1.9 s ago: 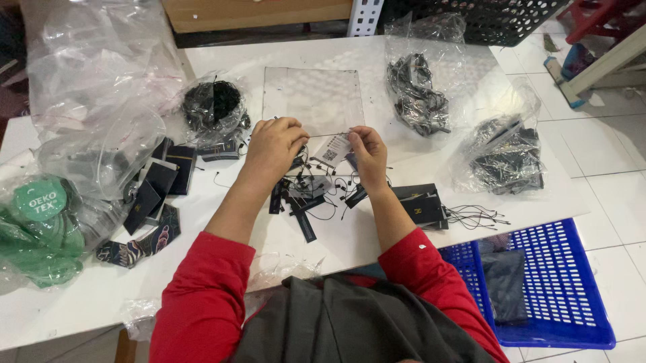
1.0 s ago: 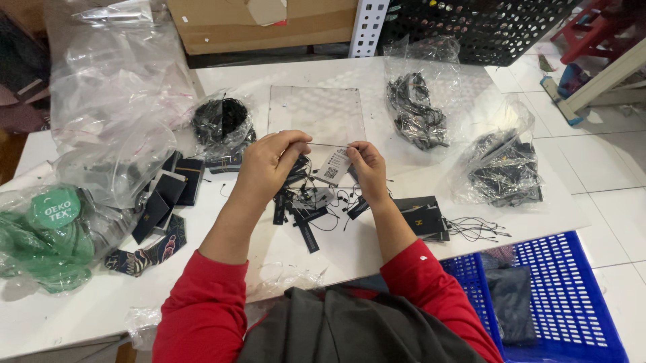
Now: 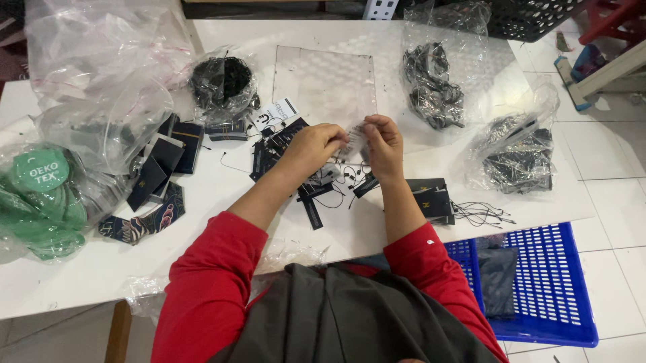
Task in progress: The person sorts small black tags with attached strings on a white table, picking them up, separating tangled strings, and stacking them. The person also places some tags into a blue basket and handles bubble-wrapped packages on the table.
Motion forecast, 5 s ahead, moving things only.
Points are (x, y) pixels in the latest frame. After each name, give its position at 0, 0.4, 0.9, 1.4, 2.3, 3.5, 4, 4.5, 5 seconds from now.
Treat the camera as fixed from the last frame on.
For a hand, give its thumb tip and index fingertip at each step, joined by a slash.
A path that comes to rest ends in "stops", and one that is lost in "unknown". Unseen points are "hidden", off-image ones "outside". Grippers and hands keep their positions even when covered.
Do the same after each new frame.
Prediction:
translucent QR code tag: (350, 144) (347, 133) (343, 133) (345, 130) (350, 158) hidden hidden (433, 158) (447, 178)
black hang tag with gold logo: hidden (366, 132) (369, 134) (368, 131) (359, 159) hidden hidden (410, 156) (431, 159)
left hand: (344, 142)/(345, 138) (337, 132)/(338, 128) (336, 133)/(336, 128) (338, 132)/(338, 128) (347, 136)/(348, 132) (353, 146)/(354, 142) unknown
right hand: (370, 126)/(368, 119) (356, 145)/(372, 120) (376, 120)/(379, 115) (381, 122)/(376, 116) (356, 133)/(351, 132) (382, 155)/(370, 143) unknown

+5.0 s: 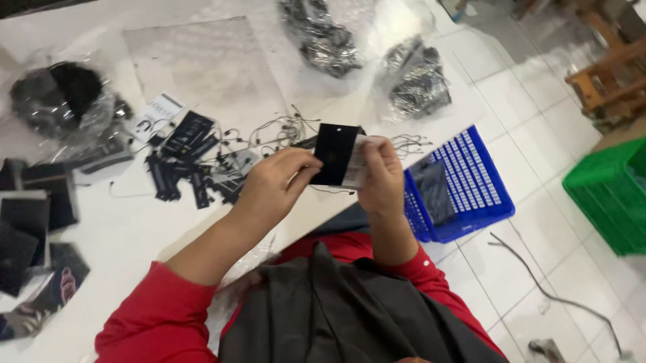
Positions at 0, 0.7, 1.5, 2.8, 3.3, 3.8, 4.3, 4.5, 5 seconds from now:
translucent QR code tag: (359, 161) (362, 155) (352, 186) hidden hidden hidden hidden (341, 211) (352, 193)
black hang tag with gold logo: (335, 155) (334, 167) (337, 171) (331, 177) (331, 181) (325, 187) (337, 204) (339, 203) (330, 187)
left hand: (313, 171)/(313, 163) (316, 186)/(314, 179) (319, 188)/(319, 182) (321, 177)/(319, 168) (315, 178)/(318, 173) (310, 181)/(308, 174) (324, 192)/(327, 189) (333, 194)/(330, 179) (317, 173)/(312, 147)
right hand: (370, 144)/(365, 144) (381, 144)/(368, 134) (357, 154)/(343, 146) (329, 185)/(330, 168) (330, 190)/(334, 171) (329, 205)/(330, 179) (330, 191)/(328, 185) (336, 189)/(336, 186) (395, 146)/(393, 143)

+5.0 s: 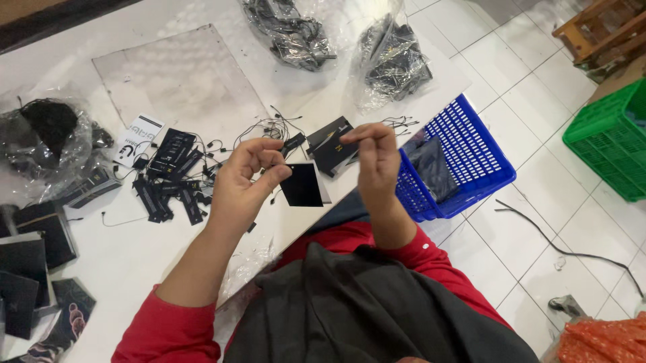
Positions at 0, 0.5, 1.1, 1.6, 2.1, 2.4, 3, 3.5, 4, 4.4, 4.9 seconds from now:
black hang tag with gold logo: (301, 185) (301, 169) (337, 144) (355, 157) hidden hidden hidden hidden hidden hidden hidden
stack of black tags with strings: (334, 146) (334, 146) (334, 146) (357, 159) (363, 172) (366, 173) (361, 161) (360, 168) (356, 166) (357, 168) (365, 168)
left hand: (286, 171)/(278, 145) (300, 150)/(301, 132) (340, 131)/(339, 112) (353, 180)/(357, 146) (358, 186)/(362, 153) (359, 185)/(360, 150) (340, 165)/(359, 152) (345, 165)/(356, 154) (349, 175)/(361, 140) (346, 169)/(356, 148) (358, 185)/(369, 142)
right hand: (364, 138)/(361, 135) (420, 124)/(417, 121) (406, 154)/(409, 150) (367, 194)/(363, 186) (367, 182)/(360, 177) (369, 181)/(367, 171) (413, 172)/(429, 163) (368, 173)/(366, 162) (354, 175)/(366, 154) (354, 173)/(360, 160) (370, 172)/(373, 155)

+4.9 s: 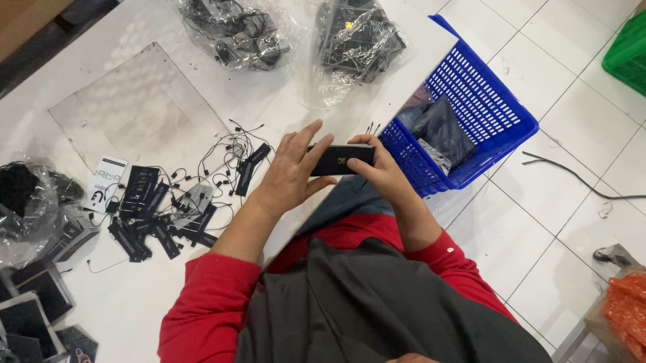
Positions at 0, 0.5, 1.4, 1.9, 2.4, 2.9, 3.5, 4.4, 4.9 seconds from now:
stack of black tags with strings: (342, 160) (344, 160) (321, 144) (306, 139) stops
black hang tag with white text: hidden hidden hidden (130, 198) (130, 198) (141, 194) (149, 202) (130, 174) (130, 178)
left hand: (335, 181)/(333, 137) (335, 171)/(328, 136) (308, 146)/(299, 131) (214, 170)/(207, 156) (137, 227)/(120, 215) (146, 227)/(135, 214) (146, 223)/(136, 206) (98, 220)/(88, 214) (100, 221)/(97, 217)
right hand: (350, 163)/(352, 143) (351, 162)/(351, 141) (396, 119)/(399, 118) (379, 114)/(378, 108) (147, 199)/(141, 188) (168, 185)/(160, 175) (153, 194)/(135, 174) (138, 157)/(136, 151) (145, 162)/(134, 156)

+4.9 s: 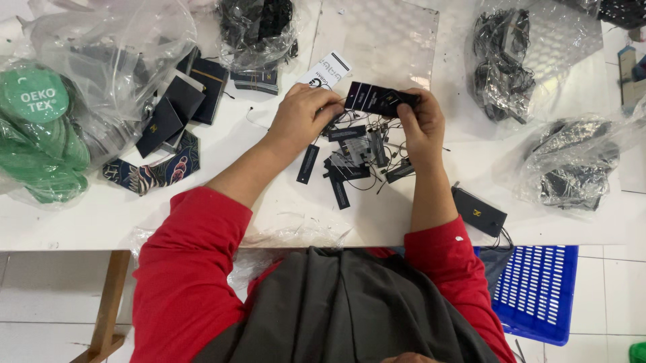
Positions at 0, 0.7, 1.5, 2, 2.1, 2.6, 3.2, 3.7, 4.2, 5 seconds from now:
black hang tag with white text: (376, 100) (393, 108) (384, 116) (423, 96) (424, 97) (438, 92) (389, 103) (409, 97) (446, 136) (383, 134)
narrow black tag with string: hidden hidden hidden hidden hidden (327, 123) (320, 161) (326, 125) (315, 103) hidden
left hand: (341, 108)/(340, 102) (358, 131)/(342, 65) (356, 124)/(361, 114) (343, 104)/(342, 97) (341, 104)/(338, 95) (340, 109)/(344, 97) (357, 133)/(363, 125) (337, 106)/(345, 100) (308, 82)/(314, 70) (346, 138)/(355, 115)
right hand: (402, 106)/(403, 94) (412, 115)/(417, 104) (392, 120)/(390, 115) (429, 95)/(439, 78) (428, 94)/(437, 87) (446, 92)/(455, 88) (396, 102)/(405, 104) (414, 95)/(420, 92) (465, 120)/(443, 126) (389, 111)/(391, 109)

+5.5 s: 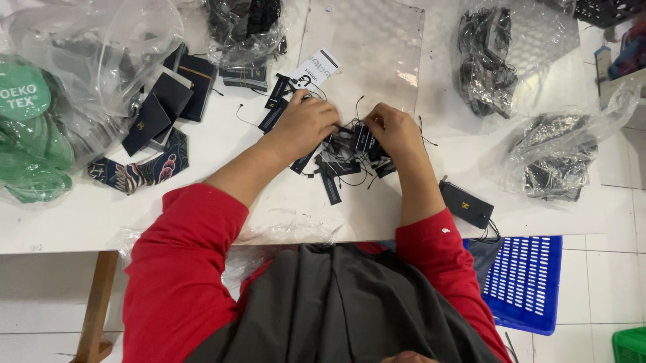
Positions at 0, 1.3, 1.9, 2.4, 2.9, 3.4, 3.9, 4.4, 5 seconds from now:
black hang tag with white text: (367, 142) (378, 148) (371, 156) (373, 161) (362, 166) (362, 166) (371, 160) (372, 156) (376, 143)
translucent QR code tag: (337, 154) (337, 154) hidden hidden (334, 146) (340, 134) (354, 116) (351, 115) (353, 105)
left hand: (336, 130)/(337, 124) (324, 99)/(326, 92) (354, 137)/(363, 116) (330, 135)/(337, 134) (316, 111)/(316, 112) (327, 110)/(322, 108) (340, 120)/(338, 112) (337, 112)/(333, 103) (336, 110)/(333, 101)
right hand: (366, 121)/(372, 116) (372, 119)/(373, 117) (360, 128)/(362, 118) (360, 142)/(361, 132) (349, 156)/(346, 134) (355, 127)/(356, 124) (369, 123)/(380, 101) (374, 114)/(374, 113) (392, 99)/(388, 99)

